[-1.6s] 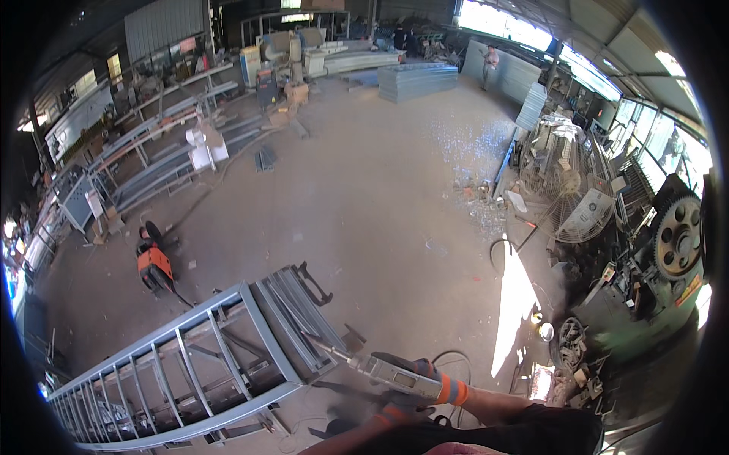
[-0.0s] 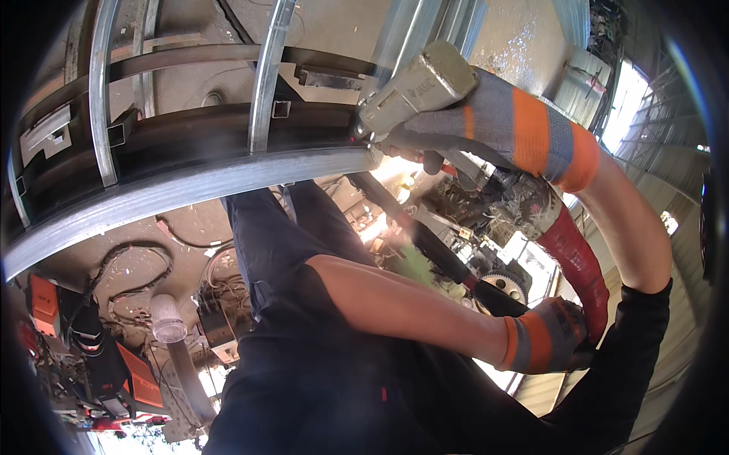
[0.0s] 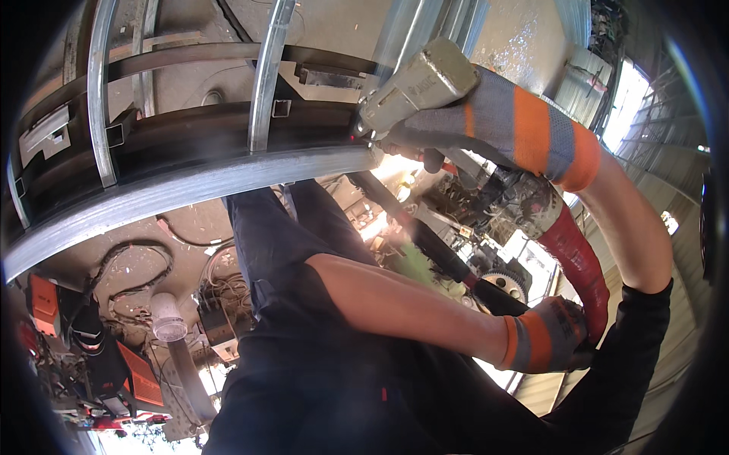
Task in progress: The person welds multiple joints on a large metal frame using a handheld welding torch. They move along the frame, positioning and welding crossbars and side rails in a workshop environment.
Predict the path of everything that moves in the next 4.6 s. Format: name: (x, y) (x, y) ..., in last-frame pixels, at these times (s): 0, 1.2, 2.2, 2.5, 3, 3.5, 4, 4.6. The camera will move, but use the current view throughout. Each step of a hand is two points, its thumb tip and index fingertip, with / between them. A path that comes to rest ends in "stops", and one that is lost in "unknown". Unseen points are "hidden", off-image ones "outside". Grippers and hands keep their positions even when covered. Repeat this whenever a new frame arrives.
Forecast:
handheld laser welding torch with red and black hose: (424, 98) (403, 91) (403, 92) (403, 90) (404, 94) (408, 91) (405, 91) (401, 92)
left hand: (585, 361)/(567, 343) (588, 377)/(573, 353) (587, 378)/(569, 355) (589, 375)/(570, 349) (590, 378)/(571, 356) (593, 376)/(574, 354) (592, 378)/(580, 352) (592, 382)/(588, 354)
right hand: (406, 134)/(396, 125) (394, 133)/(358, 121) (371, 125)/(390, 128) (371, 129)/(384, 129) (375, 138)/(384, 140) (382, 137)/(379, 127) (376, 135)/(383, 136) (365, 138)/(376, 135)

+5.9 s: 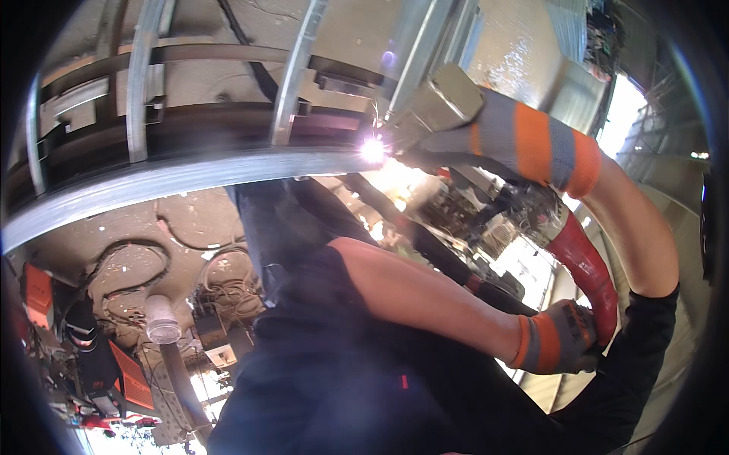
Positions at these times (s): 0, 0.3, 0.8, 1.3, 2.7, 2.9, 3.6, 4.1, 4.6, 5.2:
handheld laser welding torch with red and black hose: (439, 111) (457, 143) (420, 209) (345, 189) (367, 169) (367, 162) (371, 163) (371, 160) stops
left hand: (587, 368)/(578, 349) (531, 297)/(523, 289) (366, 220)/(367, 215) (323, 196)/(338, 179) (352, 172)/(359, 147) (351, 161)/(354, 141) (357, 156)/(367, 147) (353, 152)/(367, 146) (352, 151)/(365, 143) (346, 145)/(368, 151)
right hand: (426, 147)/(412, 137) (453, 172)/(422, 120) (410, 248)/(419, 216) (340, 198)/(354, 176) (351, 187)/(374, 178) (350, 186)/(375, 177) (347, 186)/(374, 178) (345, 185)/(375, 178) (344, 183)/(377, 176) (346, 188)/(371, 168)

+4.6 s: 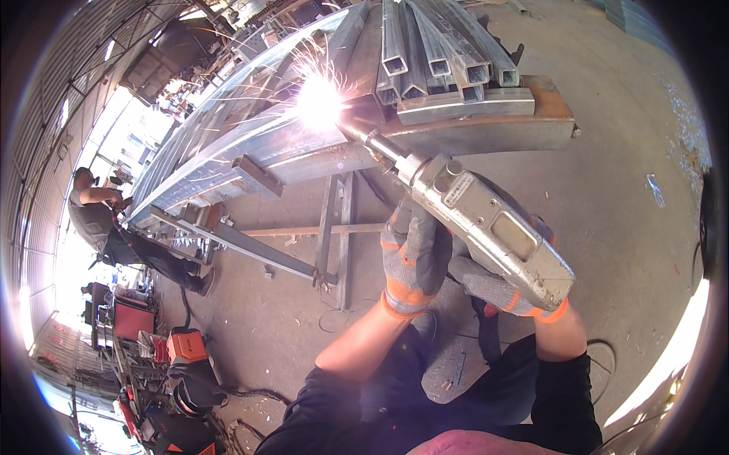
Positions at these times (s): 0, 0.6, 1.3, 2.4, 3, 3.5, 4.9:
handheld laser welding torch with red and black hose: (477, 222) (479, 224) (479, 228) (481, 237) (481, 242) (481, 246) hidden
left hand: (459, 238)/(438, 188) (441, 227)/(441, 193) (440, 227)/(449, 208) (439, 235)/(451, 214) (422, 230)/(444, 203) (427, 236)/(443, 211) (544, 379)/(542, 367)
right hand: (456, 305)/(470, 224) (475, 326)/(481, 236) (471, 287)/(465, 225) (520, 295)/(474, 230) (478, 320)/(473, 251) (479, 326)/(472, 260) unknown

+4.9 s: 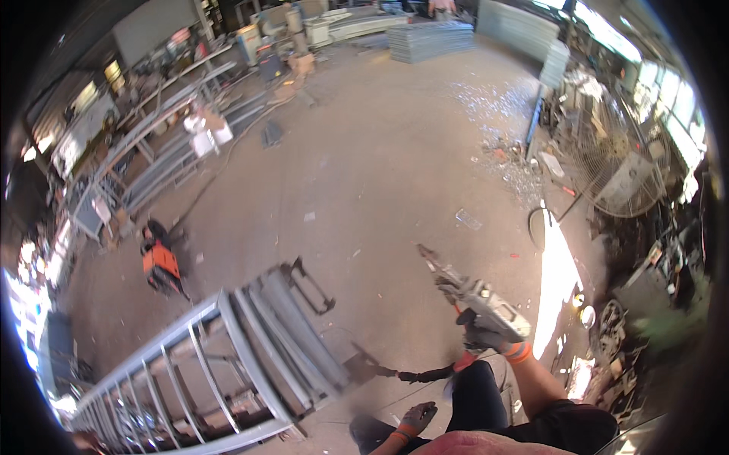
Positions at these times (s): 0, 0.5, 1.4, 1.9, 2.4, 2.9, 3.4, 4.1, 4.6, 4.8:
handheld laser welding torch with red and black hose: (487, 305) (472, 73) (175, 36) (32, 151) (47, 250) (162, 415) (197, 415) stops
left hand: (433, 410)/(431, 403) (428, 251)/(411, 249) (234, 216)/(236, 224) (173, 284)/(179, 292) (221, 384)/(243, 391) (236, 377)/(251, 374) (234, 376)/(245, 379) stops
right hand: (472, 333)/(466, 308) (454, 96)/(436, 88) (158, 49)/(158, 40) (42, 152)/(41, 145) unknown

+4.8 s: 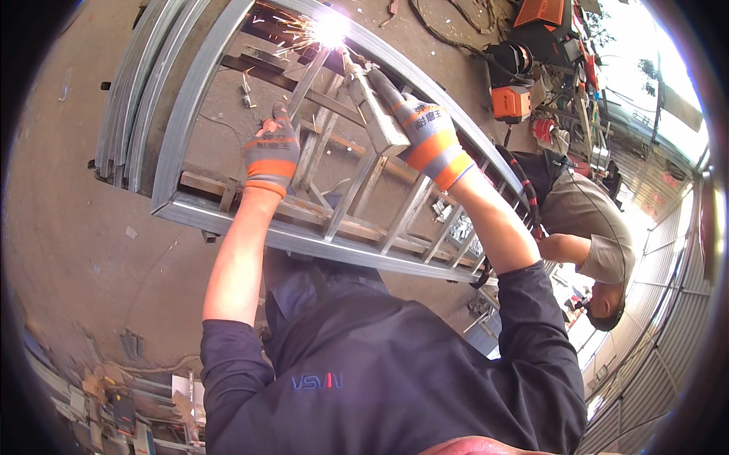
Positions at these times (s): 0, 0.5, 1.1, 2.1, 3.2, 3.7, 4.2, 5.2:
handheld laser welding torch with red and black hose: (375, 110) (379, 111) (415, 156) (433, 160) (436, 163) (448, 188) (456, 180) (457, 181)
left hand: (282, 128)/(277, 109) (282, 123)/(277, 113) (352, 169)/(338, 141) (352, 167)/(347, 150) (350, 177)/(338, 145) (395, 196)/(391, 170) (383, 191)/(374, 173) (383, 189)/(369, 170)
right hand: (393, 133)/(378, 74) (391, 132)/(382, 76) (430, 171)/(417, 121) (443, 179)/(441, 139) (442, 177)/(443, 139) (460, 198)/(455, 162) (466, 195)/(464, 161) (461, 196)/(467, 158)

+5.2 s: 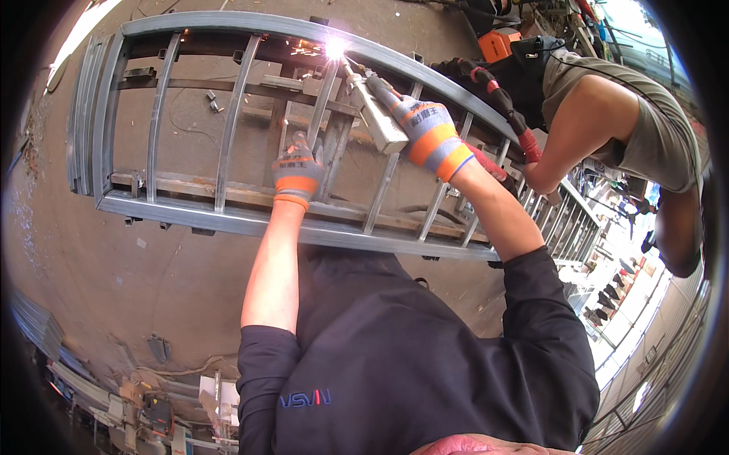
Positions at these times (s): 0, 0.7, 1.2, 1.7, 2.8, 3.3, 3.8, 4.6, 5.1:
handheld laser welding torch with red and black hose: (375, 114) (381, 116) (401, 124) (451, 152) (472, 154) (470, 158) (467, 159) (486, 170) (480, 164)
left hand: (315, 153)/(296, 135) (313, 155)/(295, 135) (312, 158)/(296, 135) (392, 165)/(372, 137) (403, 175)/(394, 153) (399, 180)/(384, 153) (397, 168)/(374, 153) (428, 176)/(415, 157) (426, 170)/(411, 157)
right hand: (394, 134)/(375, 80) (396, 132)/(380, 83) (421, 145)/(399, 94) (464, 169)/(452, 126) (478, 168)/(472, 131) (479, 176)/(471, 139) (478, 177)/(473, 145) (498, 184)/(492, 151) (489, 180)/(487, 147)

